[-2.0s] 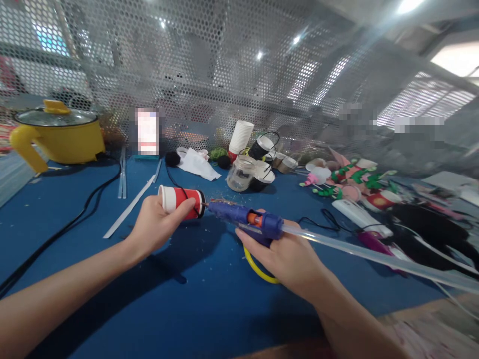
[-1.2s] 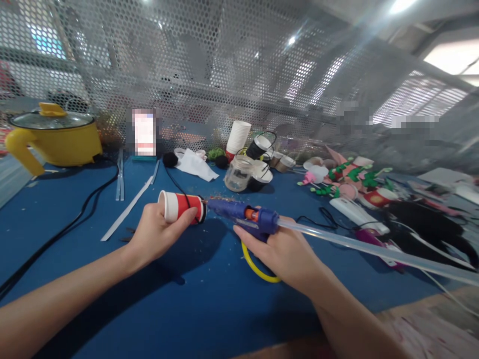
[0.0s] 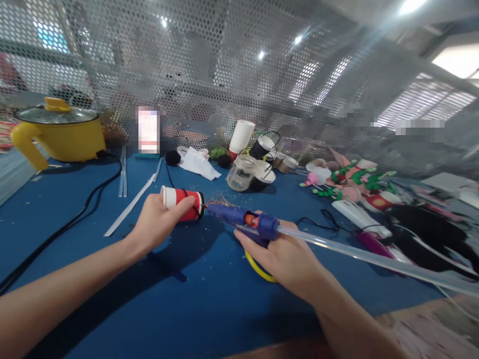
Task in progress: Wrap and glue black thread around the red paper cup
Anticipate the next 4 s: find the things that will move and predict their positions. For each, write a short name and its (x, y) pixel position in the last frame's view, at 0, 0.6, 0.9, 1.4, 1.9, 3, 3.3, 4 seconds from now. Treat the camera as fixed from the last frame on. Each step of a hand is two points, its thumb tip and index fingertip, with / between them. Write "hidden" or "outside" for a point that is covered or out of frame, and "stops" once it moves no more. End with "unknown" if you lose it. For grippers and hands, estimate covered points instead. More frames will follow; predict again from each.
blue hot glue gun: (245, 219) (240, 225) (244, 222) (252, 214) (251, 212) (248, 215) (260, 187) (253, 161)
black thread strand: (176, 190) (173, 189) (172, 187) (180, 189) (186, 191) (172, 187) (170, 184) (169, 184)
left hand: (196, 199)/(183, 214) (195, 196)/(180, 211) (194, 197)/(185, 211) (197, 205)/(184, 222) (198, 214)/(182, 228) (192, 194)/(180, 210) (188, 192)/(182, 205) (192, 194)/(180, 210)
right hand: (244, 229)/(235, 232) (238, 236)/(240, 239) (241, 231)/(238, 234) (245, 224)/(241, 227) (244, 220)/(238, 223) (238, 230)/(238, 227) (251, 197)/(255, 202) (250, 155)/(251, 166)

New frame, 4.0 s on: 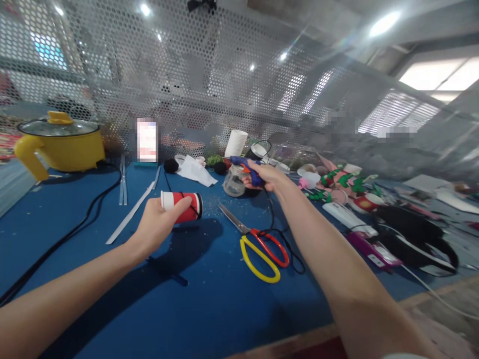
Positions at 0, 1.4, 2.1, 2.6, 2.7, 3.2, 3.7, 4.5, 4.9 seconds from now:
red and white paper cup: (182, 206) (196, 223) (198, 223) (198, 221) (198, 221) (197, 221) (196, 220) (194, 217) (197, 214)
black thread strand: (171, 191) (219, 204) (216, 205) (214, 205) (213, 205) (208, 203) stops
left hand: (193, 200)/(182, 216) (206, 221)/(198, 227) (209, 226)/(202, 233) (210, 225)/(204, 234) (209, 226)/(205, 233) (209, 224)/(205, 232) (207, 222)/(204, 228) (203, 227)/(202, 230) (208, 228)/(208, 222)
right hand: (245, 162)/(246, 173) (217, 189)/(213, 185) (213, 192)/(208, 189) (210, 196)/(205, 195) (209, 197)/(204, 196) (207, 200)/(202, 198) (209, 198)/(203, 198) (223, 214)/(221, 213) (219, 217)/(223, 220)

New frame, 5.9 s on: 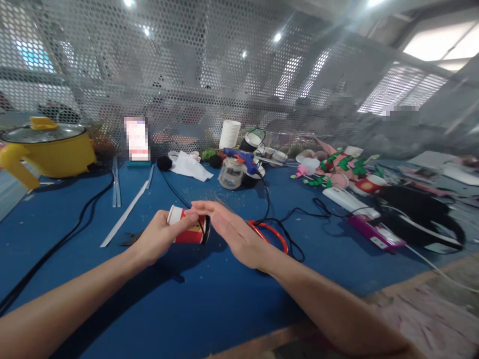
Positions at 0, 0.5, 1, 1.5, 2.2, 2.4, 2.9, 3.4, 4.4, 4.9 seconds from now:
red and white paper cup: (189, 225) (194, 236) (196, 243) (197, 241) (195, 236) (190, 230) (180, 212) (179, 212) (176, 208) (175, 208)
blue hot glue gun: (242, 159) (242, 159) (242, 159) (242, 159) (242, 159) (242, 159) (242, 159) (243, 160) (243, 200) (234, 217)
black thread strand: (191, 209) (189, 209) (185, 206) (196, 224) (184, 220) (181, 217) (178, 206) (177, 206) (170, 200) (162, 198)
left hand: (201, 218)/(193, 232) (208, 228)/(196, 245) (207, 225)/(196, 244) (207, 226)/(199, 244) (204, 224)/(202, 238) (199, 215)/(195, 227) (185, 191)/(182, 204) (191, 200)/(182, 218) (182, 196)/(185, 210) (180, 194)/(180, 213)
right hand: (212, 215)/(192, 207) (174, 172)/(167, 190) (162, 173)/(151, 200) (193, 189)/(198, 222) (201, 194)/(179, 214) (207, 190)/(194, 201) (213, 239)/(220, 251) (240, 156)/(249, 163) (230, 217)/(234, 222) (227, 226)/(229, 228)

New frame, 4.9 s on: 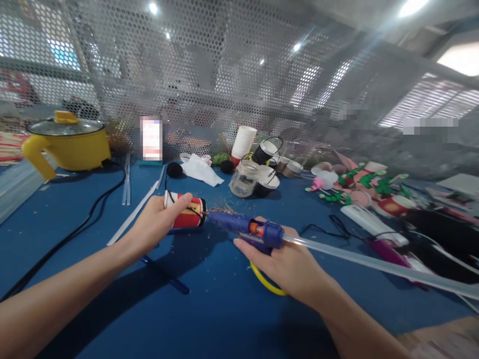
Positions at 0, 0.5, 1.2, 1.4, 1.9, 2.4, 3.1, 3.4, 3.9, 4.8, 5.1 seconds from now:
left hand: (192, 197)/(190, 217) (192, 195)/(178, 220) (199, 205)/(173, 224) (197, 203)/(176, 222) (199, 208)/(172, 227) (198, 207)/(171, 226) (196, 204)/(173, 223) (195, 205)/(174, 225) (195, 205)/(172, 224) (194, 202)/(175, 222) (196, 206)/(177, 229)

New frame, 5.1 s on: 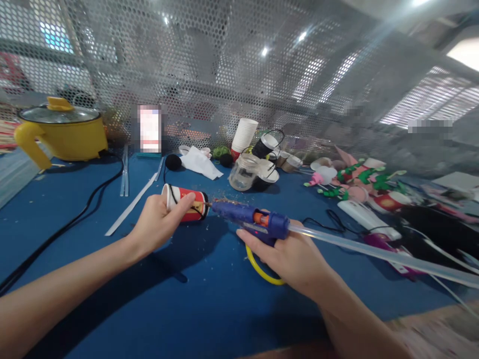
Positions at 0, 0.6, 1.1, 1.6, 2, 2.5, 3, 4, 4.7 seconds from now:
blue hot glue gun: (253, 217) (255, 215) (254, 214) (254, 213) (253, 213) (254, 213) (254, 214) (246, 220) (245, 223)
left hand: (194, 198)/(175, 220) (194, 205)/(172, 222) (194, 206)/(181, 223) (194, 210)/(173, 228) (197, 210)/(177, 231) (198, 212)/(184, 229) (198, 213)/(187, 226) (193, 194)/(173, 215) (192, 192)/(176, 211)
right hand: (243, 227)/(240, 229) (245, 224)/(238, 225) (243, 224)/(239, 225) (245, 223)/(239, 224) (243, 224)/(239, 224) (243, 222)/(238, 224) (243, 223)/(240, 223) (238, 230)/(235, 225) (237, 233)/(231, 235)

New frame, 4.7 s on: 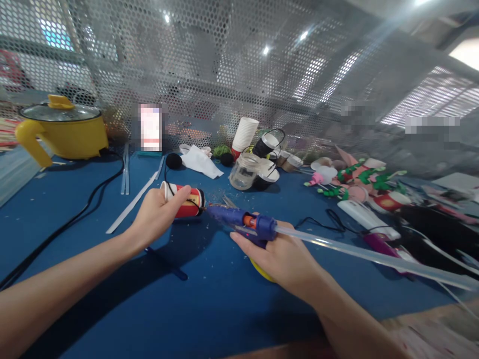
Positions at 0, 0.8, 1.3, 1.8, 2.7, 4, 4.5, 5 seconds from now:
red and white paper cup: (183, 200) (183, 200) (184, 200) (183, 198) (192, 207) (198, 219) stops
blue hot glue gun: (245, 221) (245, 220) (259, 198) (259, 152) (259, 159) stops
black thread strand: (171, 191) (172, 191) (173, 191) (172, 190) (180, 199) (210, 197) stops
left hand: (192, 190)/(176, 209) (192, 191)/(171, 211) (194, 193)/(181, 214) (192, 191)/(177, 213) (203, 196)/(201, 217) (201, 190)/(199, 220) (200, 197)/(196, 224) (201, 197)/(196, 227)
right hand: (237, 231)/(231, 234) (238, 230)/(233, 230) (245, 213)/(252, 219) (253, 152)/(252, 159) (195, 217)/(202, 209) (214, 193)/(212, 190) (212, 198)/(210, 194) (213, 200)/(211, 195)

